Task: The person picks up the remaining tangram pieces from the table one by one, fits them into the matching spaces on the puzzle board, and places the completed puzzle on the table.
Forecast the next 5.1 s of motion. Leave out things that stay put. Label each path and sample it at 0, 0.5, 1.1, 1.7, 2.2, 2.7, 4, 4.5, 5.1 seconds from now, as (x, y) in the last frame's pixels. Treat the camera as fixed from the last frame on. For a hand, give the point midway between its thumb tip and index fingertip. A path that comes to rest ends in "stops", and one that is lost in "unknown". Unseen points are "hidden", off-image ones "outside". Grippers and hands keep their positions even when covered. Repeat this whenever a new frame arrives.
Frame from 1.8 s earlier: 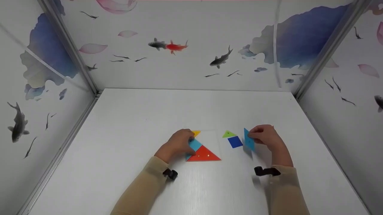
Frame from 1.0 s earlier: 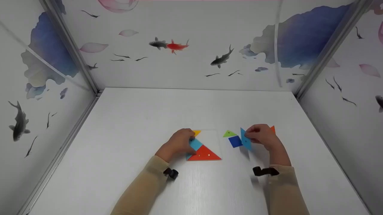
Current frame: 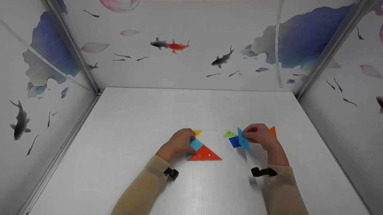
blue parallelogram tangram piece: (243, 139) (242, 140) (240, 140) (237, 139) (235, 140) (231, 139) (226, 143) (223, 144) (221, 145)
right hand: (245, 133) (243, 134) (241, 134) (239, 134) (236, 133) (234, 134) (228, 137) (226, 138) (223, 139)

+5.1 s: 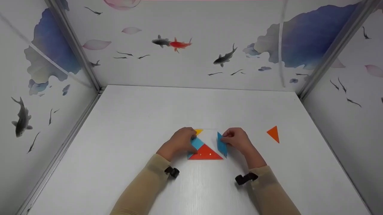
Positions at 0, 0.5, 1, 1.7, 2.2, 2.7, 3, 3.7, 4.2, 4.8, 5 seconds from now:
right hand: (225, 138) (224, 139) (223, 139) (222, 139) (222, 140) (222, 140) (222, 141) (222, 142) stops

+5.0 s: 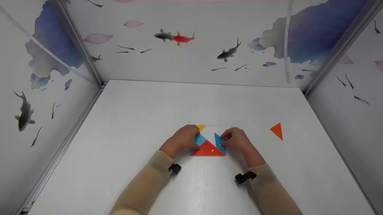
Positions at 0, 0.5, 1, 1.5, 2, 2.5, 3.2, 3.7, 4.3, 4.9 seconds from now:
right hand: (223, 141) (223, 141) (223, 141) (225, 140) (237, 130) (241, 127) (241, 131) (242, 134) stops

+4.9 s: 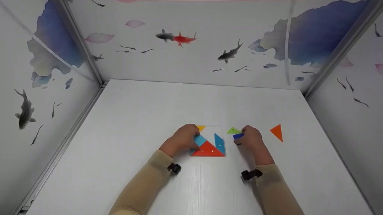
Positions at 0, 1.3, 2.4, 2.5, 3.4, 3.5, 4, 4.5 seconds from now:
dark blue square tangram piece: (238, 138) (236, 139) (231, 137) (232, 135) (225, 128) (223, 128) (219, 128) (214, 128)
right hand: (240, 137) (243, 137) (239, 135) (239, 134) (233, 127) (232, 127) (228, 126) (223, 127)

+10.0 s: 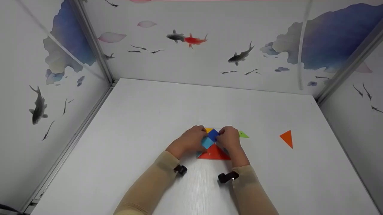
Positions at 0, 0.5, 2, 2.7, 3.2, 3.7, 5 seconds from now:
right hand: (221, 136) (223, 132) (245, 129) (250, 131) (250, 130) (248, 131) (245, 134)

